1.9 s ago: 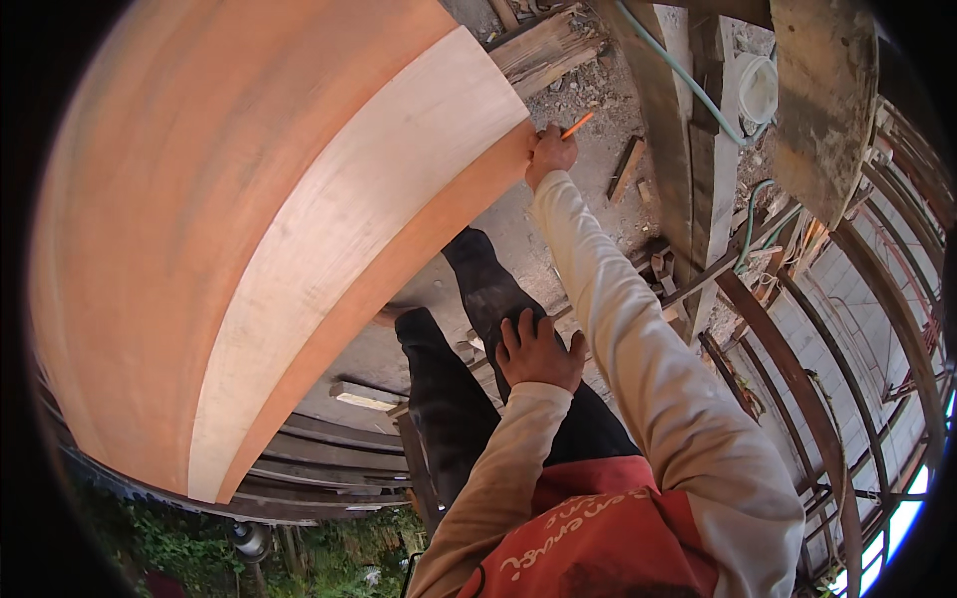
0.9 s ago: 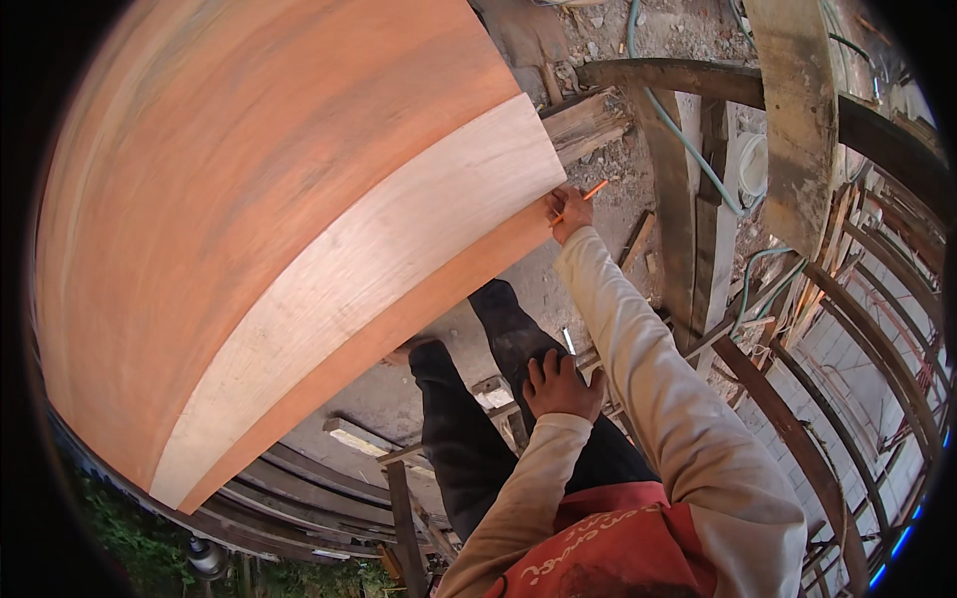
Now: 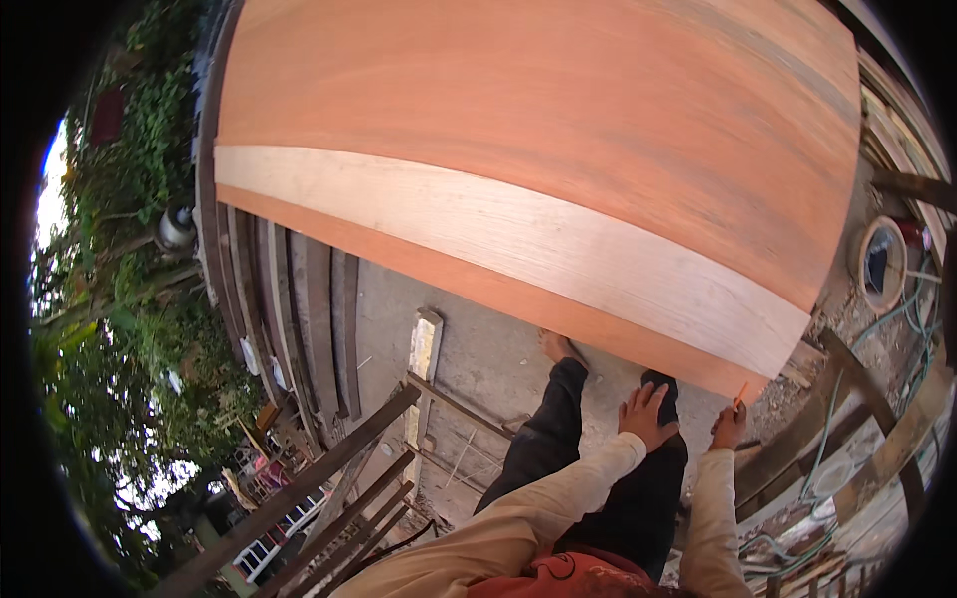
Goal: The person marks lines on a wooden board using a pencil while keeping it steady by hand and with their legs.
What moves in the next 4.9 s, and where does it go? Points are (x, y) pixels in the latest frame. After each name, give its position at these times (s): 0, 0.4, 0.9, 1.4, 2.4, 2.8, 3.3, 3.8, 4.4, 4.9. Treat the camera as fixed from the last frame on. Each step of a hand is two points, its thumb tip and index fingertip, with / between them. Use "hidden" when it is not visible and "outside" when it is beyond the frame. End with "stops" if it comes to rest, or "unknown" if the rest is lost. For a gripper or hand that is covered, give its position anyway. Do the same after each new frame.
orange pencil: (739, 398) (725, 385) (603, 245) (478, 161) (397, 155) (462, 168) (384, 144) (593, 208) (620, 215) (650, 223)
left hand: (675, 428)/(664, 389) (504, 217)/(449, 188) (511, 199)/(450, 172) (503, 203)/(442, 180) (508, 202)/(450, 180) (501, 203)/(442, 181) (500, 197)/(440, 176) (502, 203)/(442, 179) (494, 203)/(429, 179) (490, 199)/(436, 179)
right hand: (728, 407)/(735, 397) (721, 401)/(730, 386) (606, 264)/(608, 252) (474, 170)/(480, 168) (392, 158)/(390, 151) (462, 174)/(455, 168) (379, 153)/(376, 149) (588, 214)/(577, 207) (618, 221)/(609, 216) (638, 222)/(639, 219)

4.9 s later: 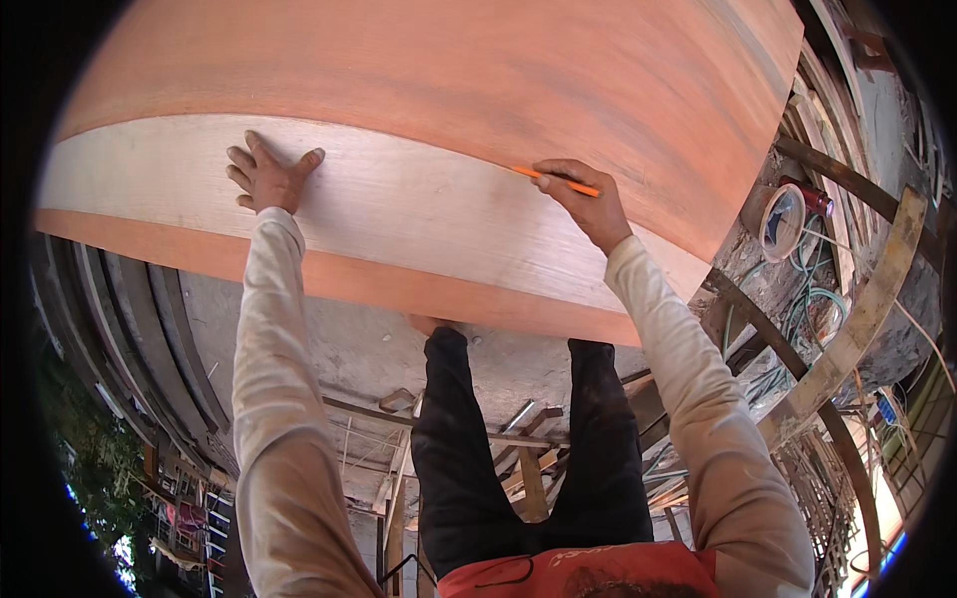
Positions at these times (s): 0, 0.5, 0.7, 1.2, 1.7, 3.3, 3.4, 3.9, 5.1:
orange pencil: (558, 181) (507, 168) (639, 227) (559, 191) (696, 261) (460, 198) (343, 150) (254, 116) (219, 116)
left hand: (321, 152)/(246, 136) (494, 197)/(407, 163) (497, 207)/(402, 166) (476, 202)/(391, 160) (461, 200)/(375, 161) (344, 169)/(256, 145) (229, 148)/(161, 146) (199, 147)/(146, 136) (197, 154)/(148, 141)
right hand: (543, 180)/(541, 174) (493, 166)/(489, 160) (631, 226)/(627, 220) (556, 192)/(553, 184) (687, 256)/(686, 252) (449, 207)/(450, 184) (333, 162)/(335, 140) (248, 125)/(249, 112) (213, 126)/(214, 113)

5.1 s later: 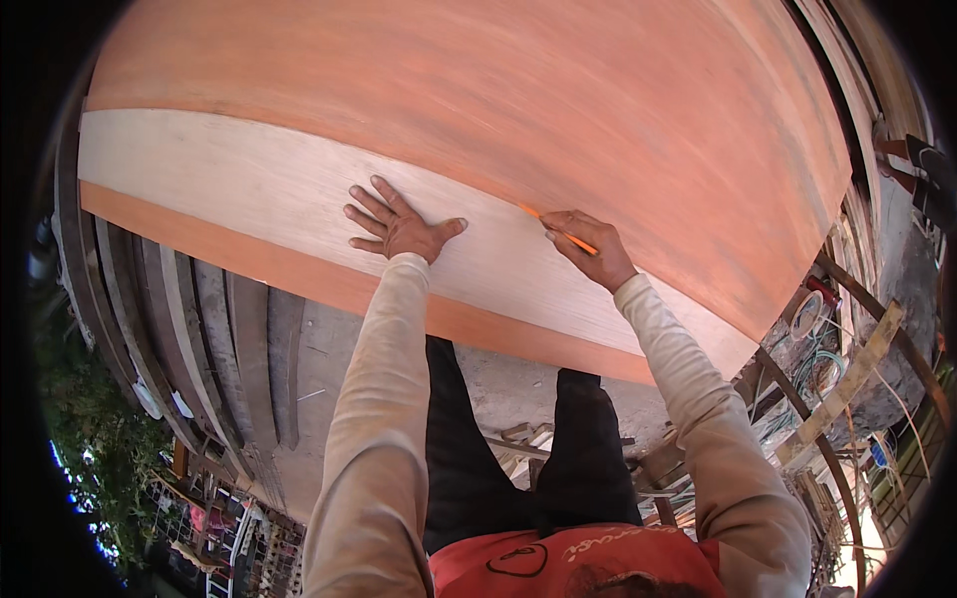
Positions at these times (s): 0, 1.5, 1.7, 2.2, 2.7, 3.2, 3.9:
orange pencil: (561, 230) (445, 214) (330, 144) (171, 102) (205, 117) (252, 139) (153, 114)
left hand: (458, 225)/(371, 179) (280, 148)/(242, 144) (179, 125)/(160, 130) (183, 118)/(162, 123) (182, 114)/(162, 120) (183, 124)/(162, 129) (130, 132)/(120, 137)
right hand: (554, 237)/(545, 220) (438, 220)/(435, 206) (325, 153)/(320, 139) (163, 109)/(164, 103) (560, 250)/(573, 254) (247, 150)/(249, 136) (152, 119)/(150, 113)

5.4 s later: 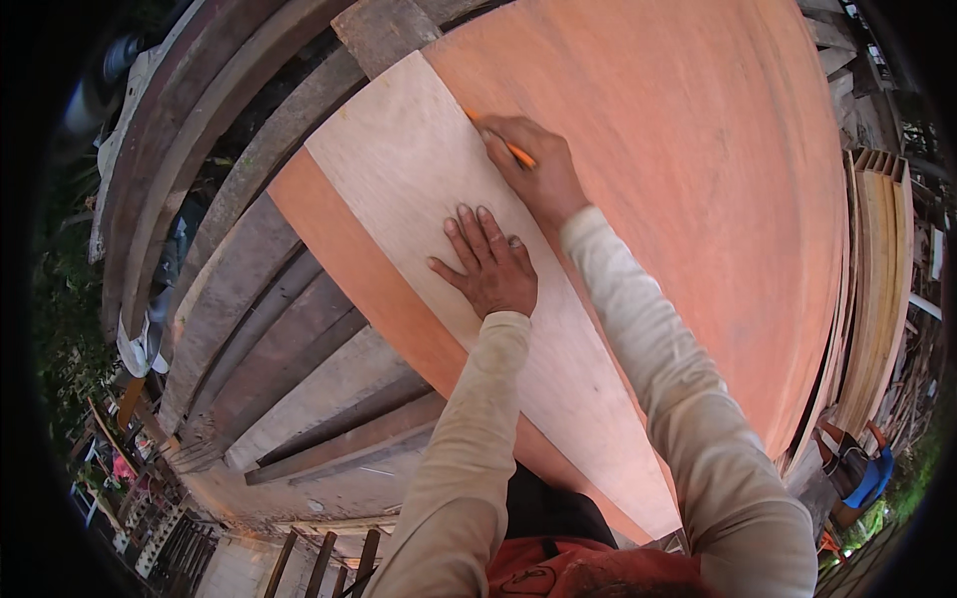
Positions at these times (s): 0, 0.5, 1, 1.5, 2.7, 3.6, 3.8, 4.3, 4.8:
orange pencil: (505, 144) (465, 74) (441, 49) (654, 442) (564, 519) (581, 503) (600, 509) (660, 488) (661, 466)
long pale plywood template strip: (580, 404) (580, 404) (580, 404) (580, 404) (576, 449) (587, 458) (601, 459) (680, 433) (688, 414)
left hand: (514, 241)/(481, 209) (518, 240)/(486, 207) (510, 236)/(479, 205) (491, 222)/(458, 192) (553, 419)/(561, 386) (506, 403)/(497, 395) (534, 422)/(525, 407) (646, 387)/(640, 355) (651, 381)/(652, 361)
right hand: (491, 142)/(485, 124) (452, 73)/(446, 58) (424, 53)/(429, 41) (647, 436)/(646, 428) (584, 504)/(574, 502) (604, 495)/(594, 494) (622, 503)/(615, 500) (682, 486)/(678, 478) (682, 464)/(677, 460)

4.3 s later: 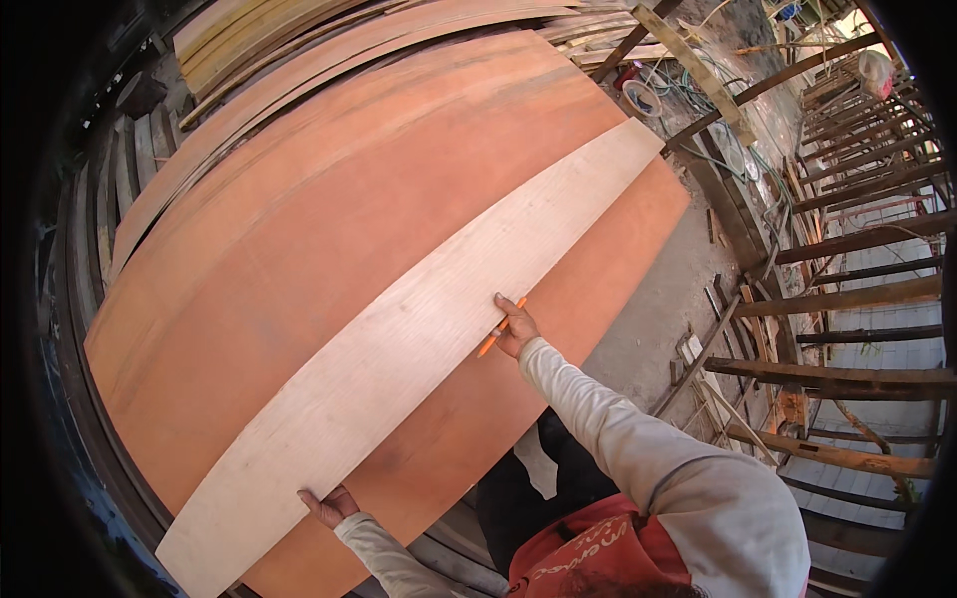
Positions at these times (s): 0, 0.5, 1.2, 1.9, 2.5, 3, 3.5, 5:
orange pencil: (501, 326) (488, 312) (542, 395) (556, 267) (561, 262) (555, 257) (547, 264) (553, 226)
long pale plywood template strip: (407, 341) (387, 331) (500, 192) stops
left hand: (298, 493)/(301, 471) (305, 472)/(306, 452) (348, 453)/(350, 453) (407, 321)/(352, 294) unknown
right hand: (496, 293)/(492, 293) (483, 279)/(483, 285) (523, 371)/(521, 375) (536, 271)/(544, 275) (540, 259)/(557, 265) (538, 252)/(558, 255) (533, 266)/(536, 272) (541, 220)/(540, 228)

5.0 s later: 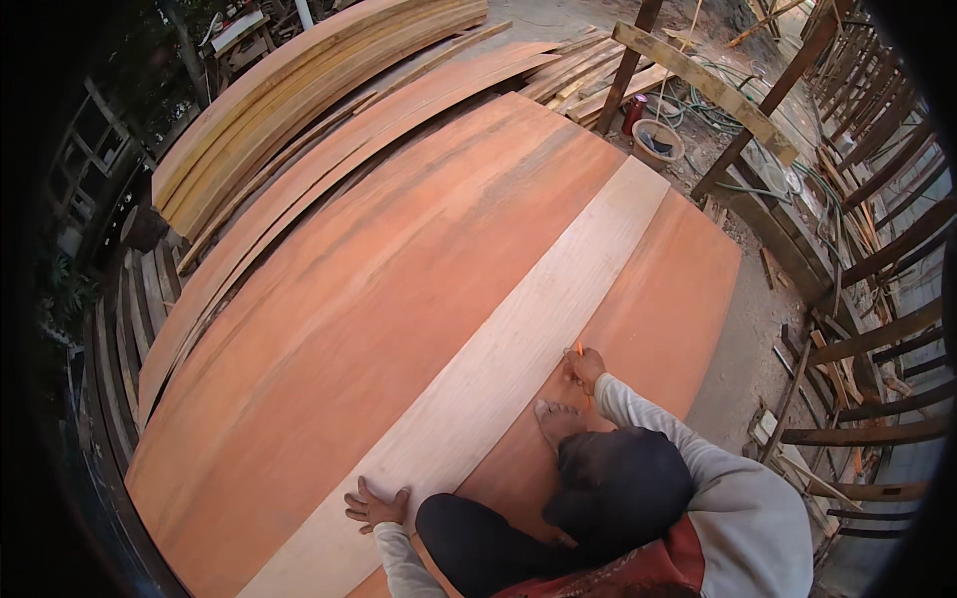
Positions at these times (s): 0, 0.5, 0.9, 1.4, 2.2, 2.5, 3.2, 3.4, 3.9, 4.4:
orange pencil: (580, 353) (568, 385) (574, 391) (573, 389) (580, 361) (555, 364) (380, 430) (385, 437) (377, 420) (371, 424)
long pale plywood template strip: (501, 371) (513, 352) (523, 356) (515, 361) (450, 425) (415, 478) (382, 500) (385, 503) (376, 505) (375, 507)
left hand: (409, 494)/(354, 480) (446, 403)/(421, 383) (454, 406)/(430, 389) (443, 404)/(428, 394) (379, 454)/(362, 449) (367, 595)/outside (363, 566)/(363, 590) (366, 569)/(366, 592) (367, 565)/(367, 584) (373, 565)/(367, 583)
right hand: (564, 349)/(566, 358) (550, 362)/(550, 370) (554, 373)/(557, 381) (556, 377)/(559, 383) (564, 363)/(568, 369) (530, 347)/(530, 355) (385, 440)/(375, 428) (388, 447)/(377, 436) (385, 437)/(381, 429) (376, 444)/(376, 437)

